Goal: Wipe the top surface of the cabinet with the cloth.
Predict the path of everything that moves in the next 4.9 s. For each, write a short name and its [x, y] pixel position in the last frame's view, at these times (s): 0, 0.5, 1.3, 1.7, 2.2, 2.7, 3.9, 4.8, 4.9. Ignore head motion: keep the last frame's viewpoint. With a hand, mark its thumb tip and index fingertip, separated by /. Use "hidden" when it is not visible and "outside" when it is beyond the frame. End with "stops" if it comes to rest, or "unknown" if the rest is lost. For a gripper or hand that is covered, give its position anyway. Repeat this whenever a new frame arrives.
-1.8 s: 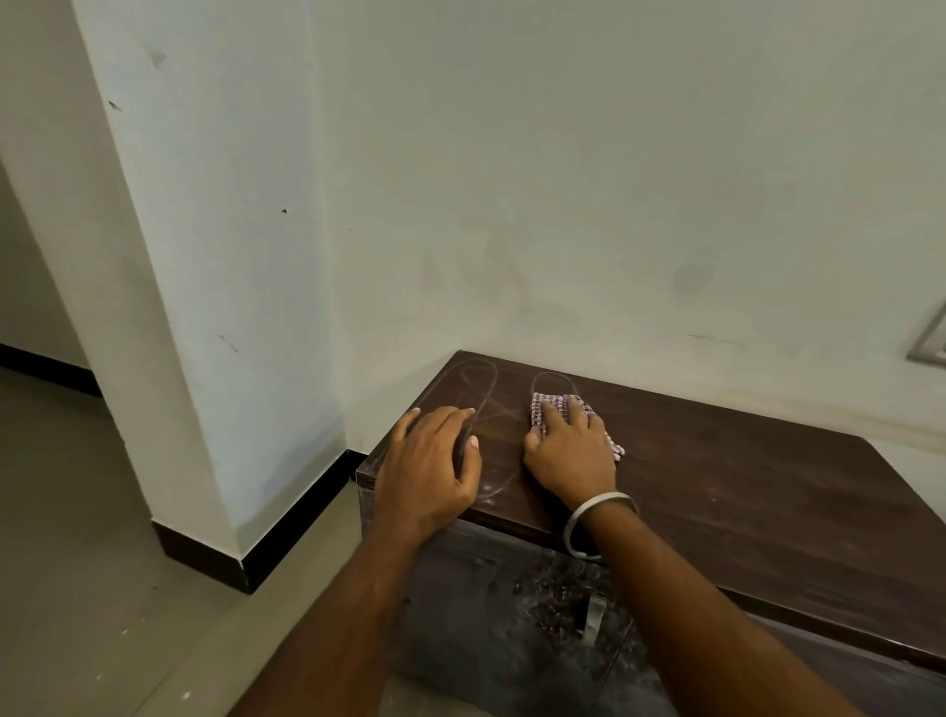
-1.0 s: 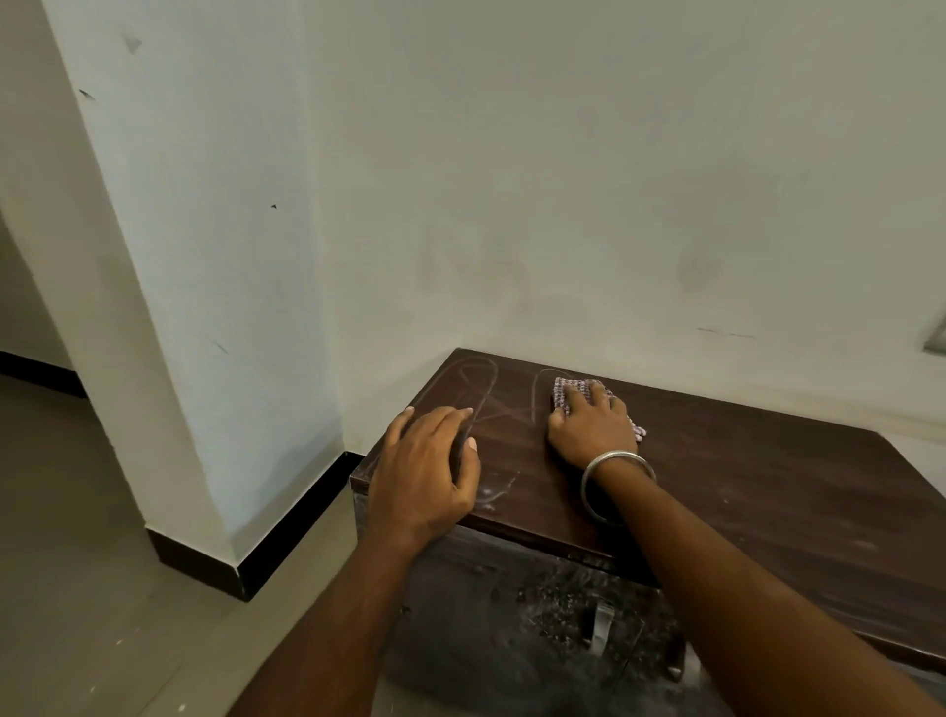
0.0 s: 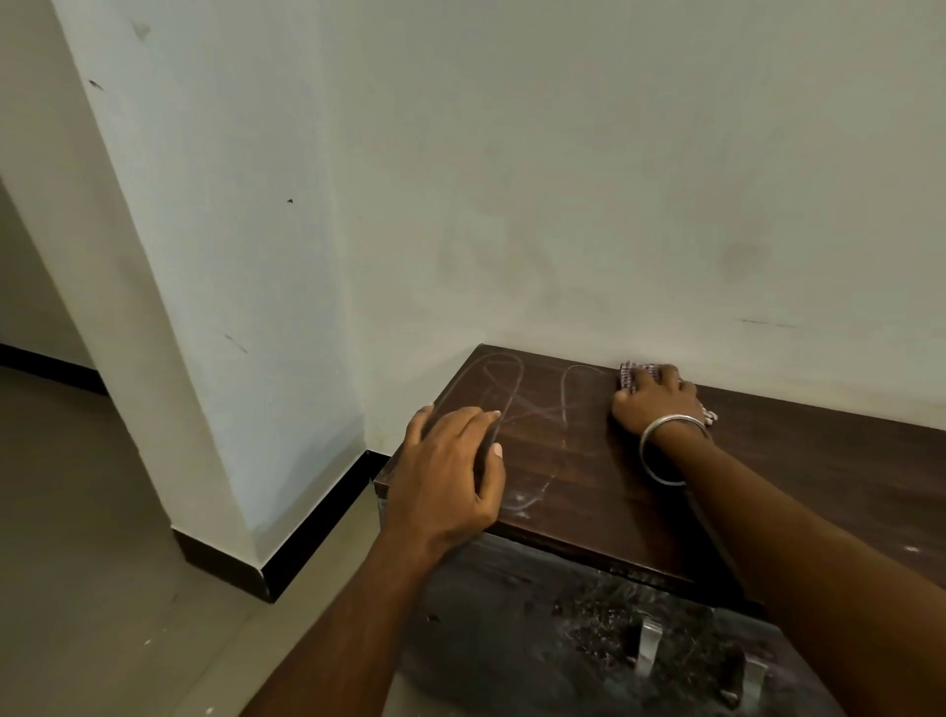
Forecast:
checkered cloth: [647, 375] [560, 358] [598, 376] [594, 381] [633, 394] [543, 414] [598, 451] [553, 422] [516, 409]
left hand: [496, 443]/[496, 415] [482, 440]/[482, 414] [480, 440]/[480, 412] [483, 442]/[482, 415] [481, 442]/[479, 415] [477, 443]/[477, 413] [450, 434]/[447, 404] [439, 426]/[448, 401] [436, 424]/[446, 398]
right hand: [625, 390]/[640, 369] [546, 368]/[562, 352] [575, 384]/[593, 365] [557, 394]/[582, 373] [600, 407]/[624, 385] [501, 433]/[524, 401] [563, 471]/[587, 432] [507, 436]/[538, 409] [471, 423]/[501, 397]

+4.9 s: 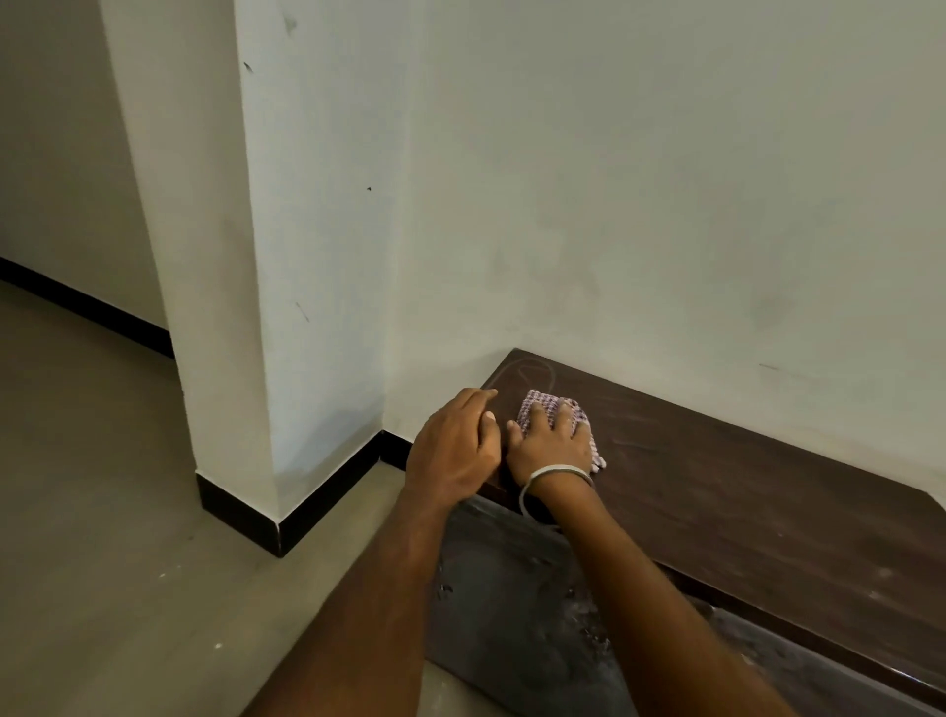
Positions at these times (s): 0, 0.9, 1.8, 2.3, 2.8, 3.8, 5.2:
checkered cloth: [554, 412] [535, 372] [533, 354] [518, 347] [539, 357] [486, 385] [679, 434]
left hand: [489, 414]/[495, 392] [490, 415]/[490, 390] [492, 413]/[493, 388] [492, 413]/[492, 386] [490, 411]/[490, 384] [467, 396]/[471, 374] [517, 427]/[518, 396]
right hand: [513, 418]/[539, 400] [504, 378]/[522, 362] [521, 361]/[536, 347] [502, 353]/[520, 339] [514, 363]/[536, 348] [476, 402]/[486, 373] [671, 449]/[678, 423]

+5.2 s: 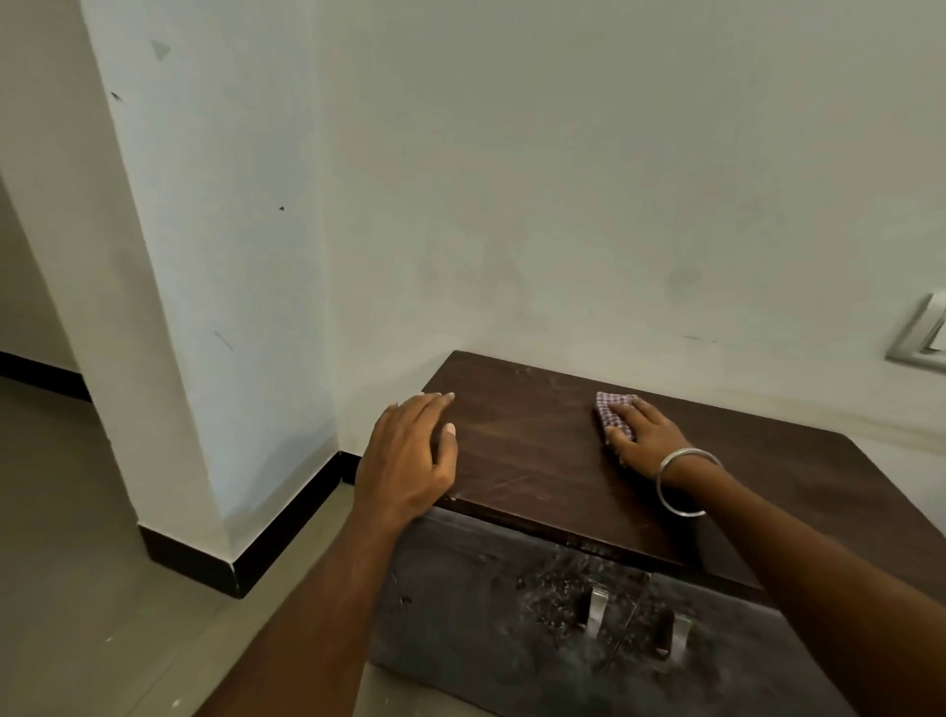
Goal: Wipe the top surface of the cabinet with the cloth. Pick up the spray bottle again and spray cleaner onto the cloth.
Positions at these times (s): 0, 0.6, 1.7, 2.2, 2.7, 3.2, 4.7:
checkered cloth: [615, 412] [477, 365] [738, 503] [487, 500] [569, 492] outside outside
left hand: [448, 428]/[450, 397] [449, 427]/[447, 396] [505, 489]/[484, 442] [450, 508]/[434, 465] [545, 498]/[553, 505] outside outside
right hand: [607, 428]/[614, 402] [467, 381]/[476, 358] [692, 525]/[718, 481] [485, 566]/[474, 473] [605, 507]/[580, 451] outside unknown

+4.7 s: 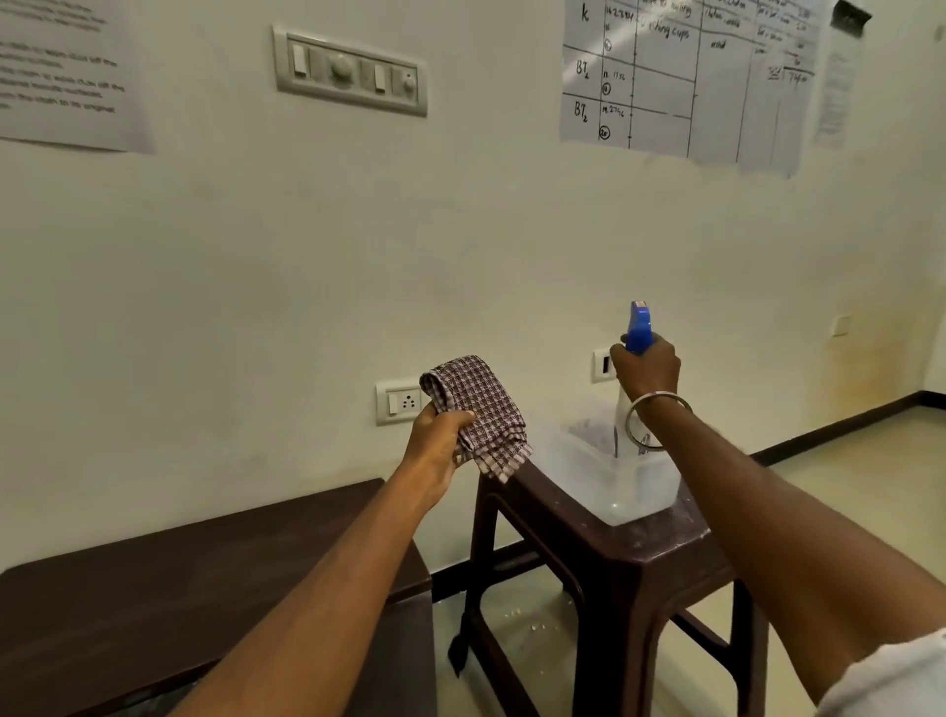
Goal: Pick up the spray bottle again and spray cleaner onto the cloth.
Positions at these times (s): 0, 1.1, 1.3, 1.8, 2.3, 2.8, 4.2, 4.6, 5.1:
checkered cloth: [482, 414] [355, 376] [303, 406] [221, 460] [238, 466] [230, 470] [315, 451] [434, 408] [532, 377]
clear spray bottle with blue nozzle: [636, 399] [475, 398] [375, 498] [283, 599] [314, 604] [329, 622] [414, 582] [493, 451] [609, 347]
left hand: [472, 418]/[473, 400] [342, 379]/[342, 357] [287, 411]/[287, 386] [229, 472]/[234, 444] [227, 473]/[231, 447] [204, 469]/[225, 451] [288, 448]/[300, 428] [409, 396]/[413, 380] [511, 366]/[513, 351]
right hand: [619, 351]/[624, 344] [432, 302]/[436, 304] [320, 386]/[328, 401] [210, 478]/[223, 504] [237, 482]/[251, 503] [257, 509]/[270, 524] [352, 467]/[368, 489] [451, 332]/[477, 334] [599, 244]/[629, 252]

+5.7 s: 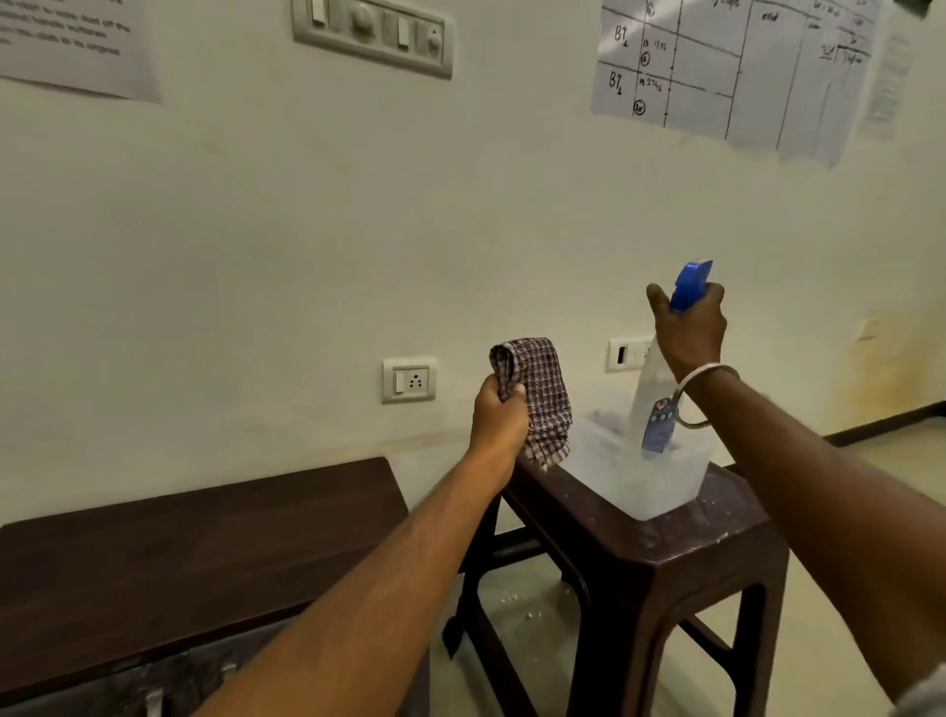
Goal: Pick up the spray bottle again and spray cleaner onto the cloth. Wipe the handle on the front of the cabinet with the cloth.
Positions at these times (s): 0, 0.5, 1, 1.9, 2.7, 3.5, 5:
checkered cloth: [538, 398] [511, 420] [484, 420] [255, 503] outside [227, 713] outside
clear spray bottle with blue nozzle: [662, 377] [664, 399] [662, 403] [662, 403] hidden hidden hidden
left hand: [516, 385]/[520, 373] [489, 409]/[495, 394] [459, 406]/[468, 389] [219, 486]/[239, 464] [229, 704]/[254, 699] [215, 680]/[223, 689] [219, 716]/[225, 715]
right hand: [653, 286]/[683, 289] [638, 324]/[676, 321] [634, 338]/[735, 313] [292, 444]/[269, 456] [223, 680]/[217, 686] [229, 662]/[261, 656] [233, 710]/[248, 686]

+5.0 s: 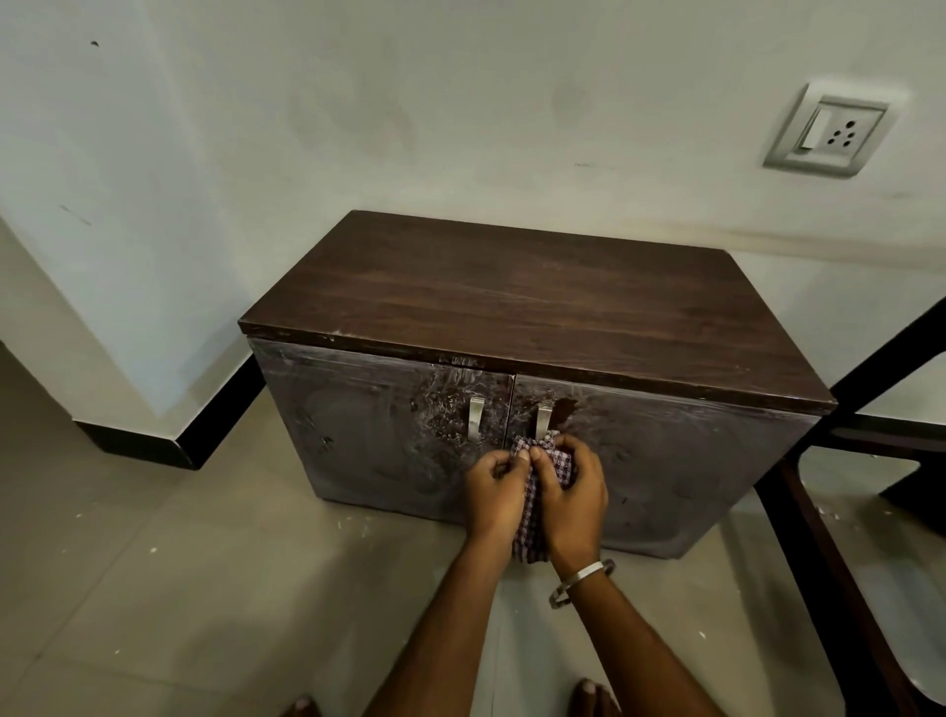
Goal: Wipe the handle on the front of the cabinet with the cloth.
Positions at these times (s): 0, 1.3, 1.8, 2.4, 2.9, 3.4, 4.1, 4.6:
checkered cloth: [535, 488] [516, 510] [484, 459] [469, 453] [465, 465] [470, 484] [466, 482] [463, 468]
left hand: [522, 450]/[527, 452] [517, 469]/[520, 476] [476, 413]/[475, 423] [462, 399]/[466, 415] [457, 417]/[464, 427] [459, 439]/[463, 448] [459, 446]/[467, 448] [457, 418]/[460, 421]
right hand: [537, 452]/[550, 436] [531, 469]/[547, 472] [494, 414]/[511, 412] [481, 399]/[497, 414] [475, 415]/[487, 419] [477, 443]/[488, 440] [477, 442]/[489, 441] [475, 411]/[492, 419]

